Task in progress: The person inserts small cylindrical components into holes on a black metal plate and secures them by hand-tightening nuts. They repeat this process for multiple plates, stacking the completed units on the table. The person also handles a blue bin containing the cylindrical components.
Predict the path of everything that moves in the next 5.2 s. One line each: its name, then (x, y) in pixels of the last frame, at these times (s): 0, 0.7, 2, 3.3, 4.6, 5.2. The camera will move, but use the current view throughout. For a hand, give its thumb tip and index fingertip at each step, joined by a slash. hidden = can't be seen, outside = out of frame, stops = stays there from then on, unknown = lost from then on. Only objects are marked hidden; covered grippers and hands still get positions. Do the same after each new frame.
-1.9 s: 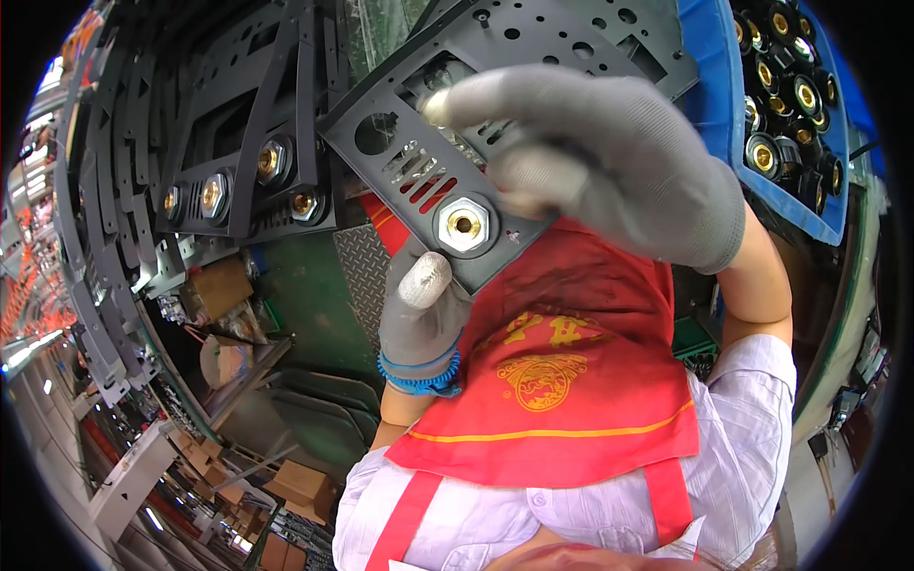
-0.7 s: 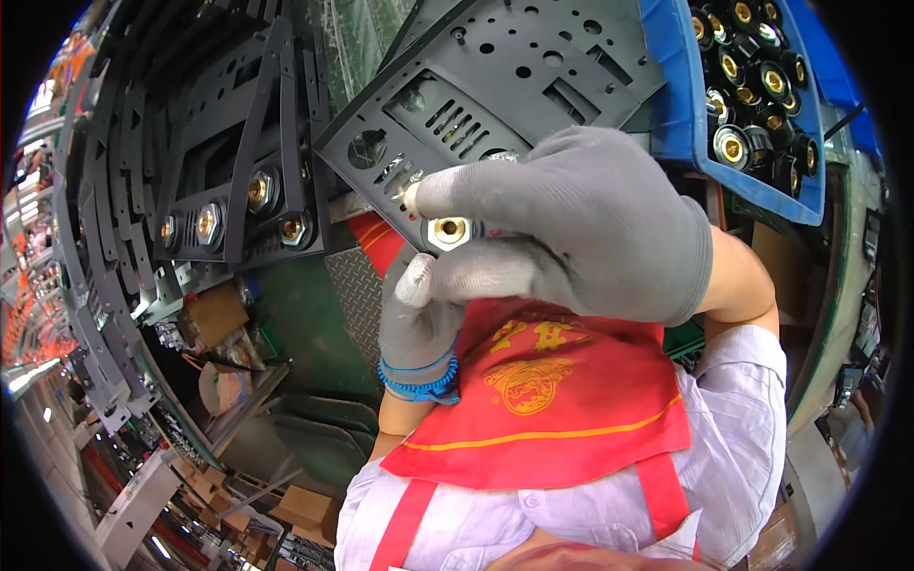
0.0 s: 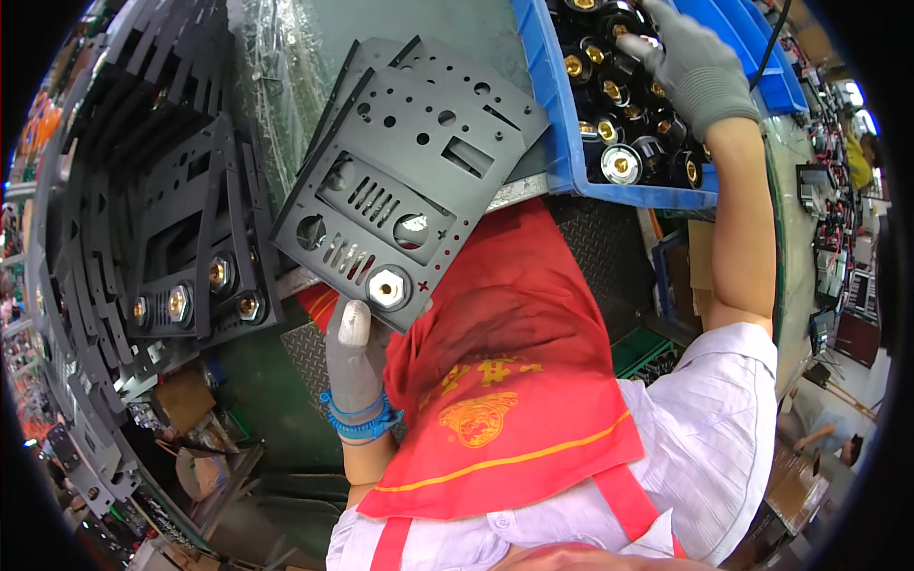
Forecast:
black perforated metal plate: (407, 183) (388, 189) (330, 226) (405, 210) (386, 217) (393, 209)
black cylindrical connector with brass core: (387, 288) (379, 286) (379, 286) (449, 308) (427, 311) (432, 314)
silver hex nut: (387, 288) (379, 286) (379, 286) (449, 308) (428, 314) (434, 317)
black cylindrical connector with brass core: hidden (563, 42) (337, 377) (370, 286) (346, 284) (352, 284)
silver hex nut: hidden hidden (346, 383) (413, 262) (343, 285) (343, 289)
left hand: (353, 307)/(376, 261) (333, 315)/(355, 279) (306, 396)/(335, 352) (340, 317)/(371, 261) (325, 315)/(355, 263) (328, 316)/(354, 263)
right hand: (628, 40)/(642, 13) (578, 74)/(580, 19) (372, 265)/(339, 262) (442, 283)/(421, 260) (395, 291)/(353, 279) (381, 300)/(346, 285)

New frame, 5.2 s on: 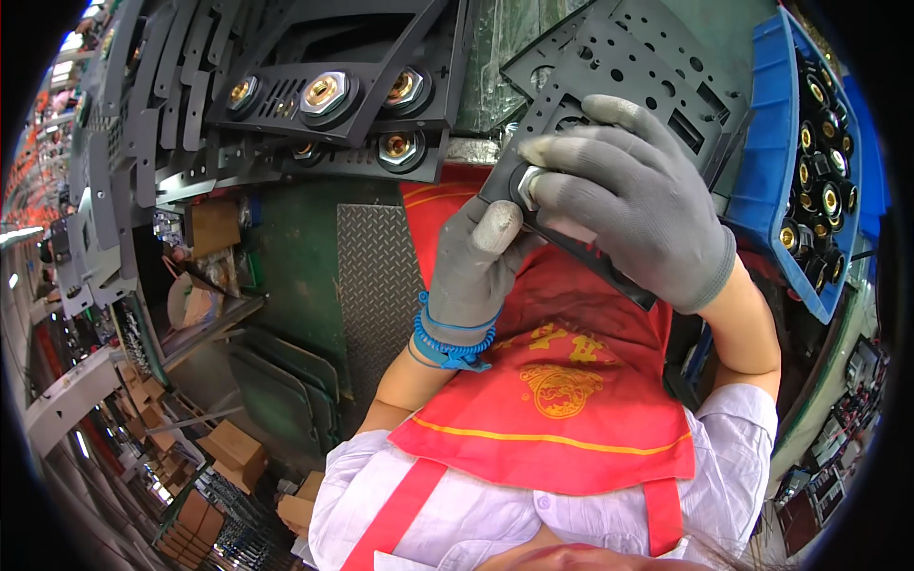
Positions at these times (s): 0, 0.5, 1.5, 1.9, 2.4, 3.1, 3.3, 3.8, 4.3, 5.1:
black perforated metal plate: (621, 143) (624, 140) (628, 150) (632, 149) (632, 141) (641, 139) (649, 137) (631, 130) (643, 140) outside
silver hex nut: (630, 271) (632, 275) (637, 279) (639, 283) (642, 270) (643, 259) (645, 260) (639, 274) hidden hidden
black cylindrical connector with brass core: (530, 187) (535, 191) (545, 186) (546, 184) (549, 179) (563, 174) (558, 178) (550, 181) (542, 186) (201, 71)
silver hex nut: (536, 187) (540, 192) (548, 186) (551, 184) (553, 177) (555, 179) (545, 185) (540, 184) (541, 188) (201, 71)
left hand: (496, 206)/(530, 167) (502, 201)/(537, 162) (507, 202)/(546, 169) (502, 204)/(547, 188) (511, 193)/(542, 160) (536, 177)/(562, 180) (537, 181)/(564, 184) (526, 190)/(551, 187) (523, 192)/(546, 192) (344, 170)/(321, 148)
right hand: (565, 221)/(549, 186) (575, 222)/(551, 200) (578, 230)/(565, 188) (558, 231)/(556, 190) (572, 212)/(562, 178) (593, 214)/(585, 175) (586, 201)/(575, 169) (579, 204)/(557, 159) (575, 221)/(559, 182) (282, 109)/(300, 44)

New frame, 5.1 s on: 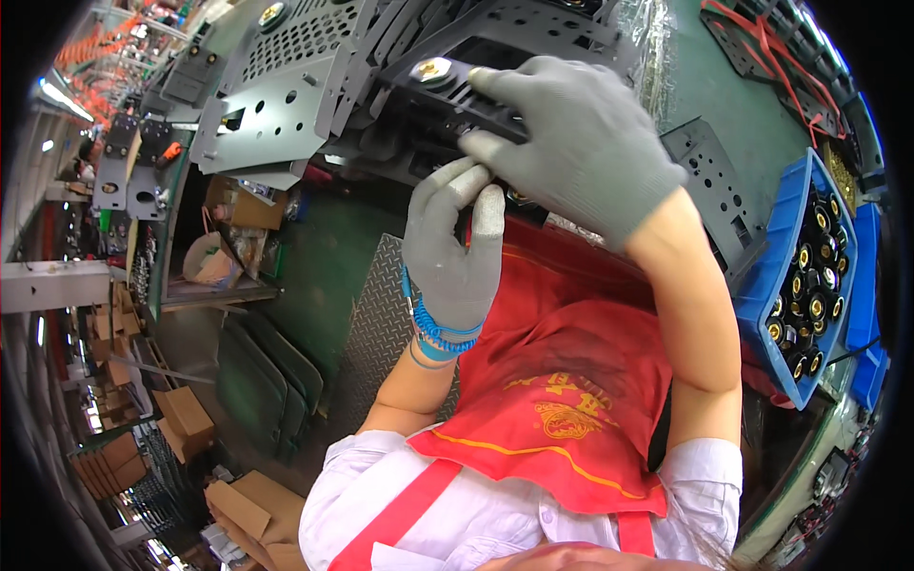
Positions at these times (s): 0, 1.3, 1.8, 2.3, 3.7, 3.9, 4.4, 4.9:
black perforated metal plate: (521, 50) (510, 69) stops
black perforated metal plate: (693, 200) (693, 200) (693, 200) (693, 200) (669, 230) (644, 248) (652, 227) (660, 226)
black cylindrical connector with brass core: hidden (741, 287) (652, 275) (605, 322) (632, 296) (618, 312) (624, 294) (635, 277)
silver hex nut: hidden hidden (665, 284) (639, 327) (669, 247) (658, 255) (659, 242) (652, 271)
left hand: (491, 192)/(482, 170) (661, 301)/(673, 268) (639, 307)/(640, 264) (609, 280)/(627, 284) (606, 287)/(630, 285) (598, 299)/(624, 292) (603, 299)/(623, 278) (617, 284)/(637, 269)
right hand: (480, 132)/(499, 94) (741, 303)/(759, 249) (643, 316)/(680, 257) (641, 369)/(625, 364) (660, 268)/(675, 251) (648, 281)/(664, 259) (650, 261)/(665, 247) (653, 304)/(657, 274)

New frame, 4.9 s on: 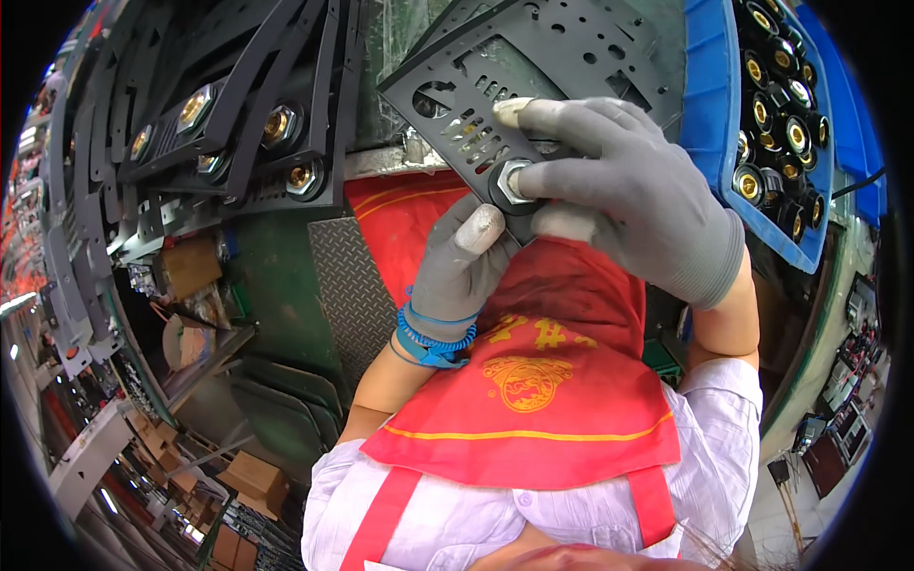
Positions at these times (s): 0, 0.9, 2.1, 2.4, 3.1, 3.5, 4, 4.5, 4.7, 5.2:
black perforated metal plate: (528, 100) (544, 88) (539, 74) (539, 74) (539, 74) (539, 74) (541, 93) (543, 115) (538, 118) (545, 103)
black cylindrical connector with brass core: (514, 186) (513, 189) (537, 168) (537, 168) hidden hidden hidden (607, 215) (602, 215) hidden
silver hex nut: (517, 181) (523, 187) (537, 166) (537, 166) hidden hidden hidden (609, 218) (604, 218) hidden
black cylindrical connector with brass core: hidden hidden (580, 231) (517, 220) (474, 228) (462, 221) (471, 199) (500, 204) (492, 208) (488, 175)
silver hex nut: hidden hidden hidden (539, 216) (483, 231) (469, 218) (488, 142) (526, 156) (523, 152) (493, 173)
left hand: (485, 212)/(521, 168) (485, 217)/(522, 177) (538, 263)/(555, 225) (533, 278)/(510, 215) (423, 248)/(481, 203) (410, 232)/(495, 203) (438, 209)/(469, 182) (478, 224)/(507, 185) (480, 233)/(502, 190) (435, 197)/(488, 170)
right hand: (547, 219)/(529, 180) (533, 214)/(540, 181) (609, 253)/(585, 161) (548, 248)/(539, 180) (533, 217)/(536, 190) (475, 258)/(471, 220) (501, 164)/(502, 139) (542, 183)/(544, 153) (540, 177)/(541, 147) (519, 203)/(507, 169)

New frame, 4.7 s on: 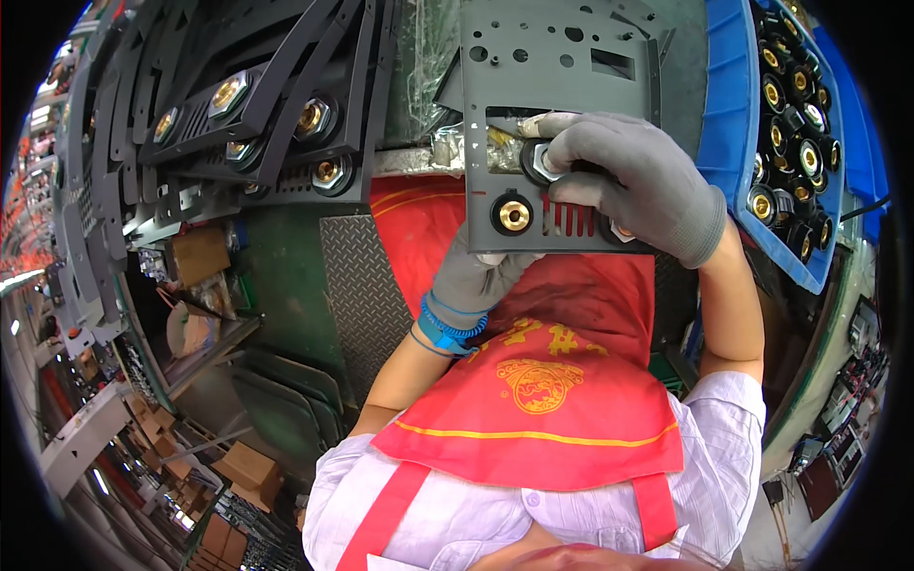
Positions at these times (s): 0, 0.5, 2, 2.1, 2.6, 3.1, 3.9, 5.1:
black perforated metal plate: (561, 128) (571, 115) (597, 140) (597, 144) (545, 88) (183, 85) hidden hidden
black cylindrical connector with brass core: (620, 227) hidden hidden hidden hidden (210, 105) hidden hidden
silver hex nut: (621, 230) hidden hidden hidden hidden (210, 103) hidden hidden
black cylindrical connector with brass core: (513, 214) (514, 182) (534, 193) (531, 193) (459, 198) (104, 193) hidden hidden
silver hex nut: (548, 161) (520, 181) (529, 195) (531, 193) (461, 198) (103, 192) hidden hidden
left hand: (501, 239)/(522, 197) (462, 201)/(512, 177) (480, 202)/(533, 186) (479, 203)/(531, 187) (395, 229)/(441, 181) (188, 284)/(200, 205) (448, 169)/(427, 112) (710, 45)/outside
right hand: (563, 187)/(566, 158) (543, 212)/(534, 178) (556, 208)/(578, 184) (554, 212)/(588, 191) (519, 335)/(514, 146) (190, 174)/(151, 113) (325, 103)/outside (760, 122)/(773, 102)

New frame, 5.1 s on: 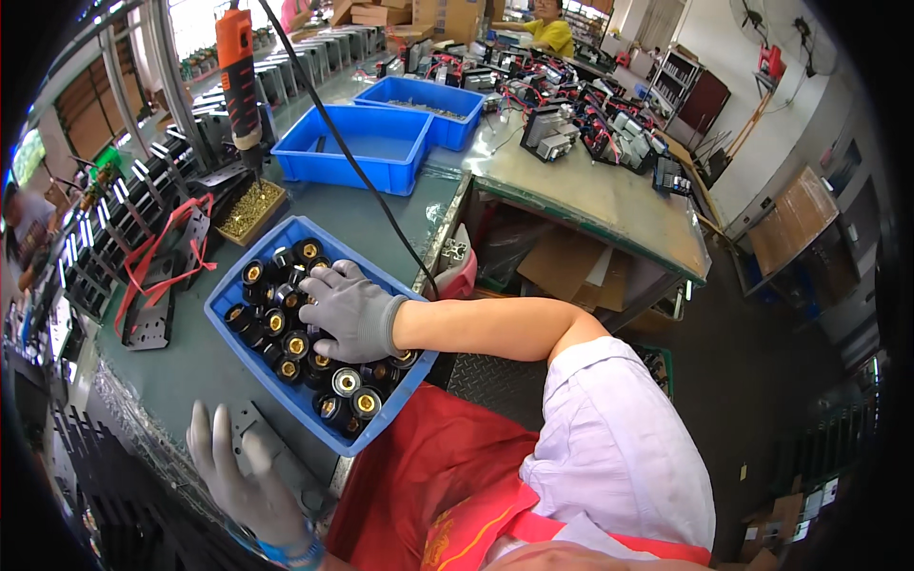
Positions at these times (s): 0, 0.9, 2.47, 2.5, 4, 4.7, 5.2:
left hand: (248, 444)/(221, 414) (287, 399)/(274, 369) stops
right hand: (323, 345)/(313, 315) (326, 350)/(311, 315) (328, 348)/(313, 316) (328, 348)/(313, 316) (346, 355)/(325, 326) (339, 337)/(318, 309) (333, 332)/(320, 297)

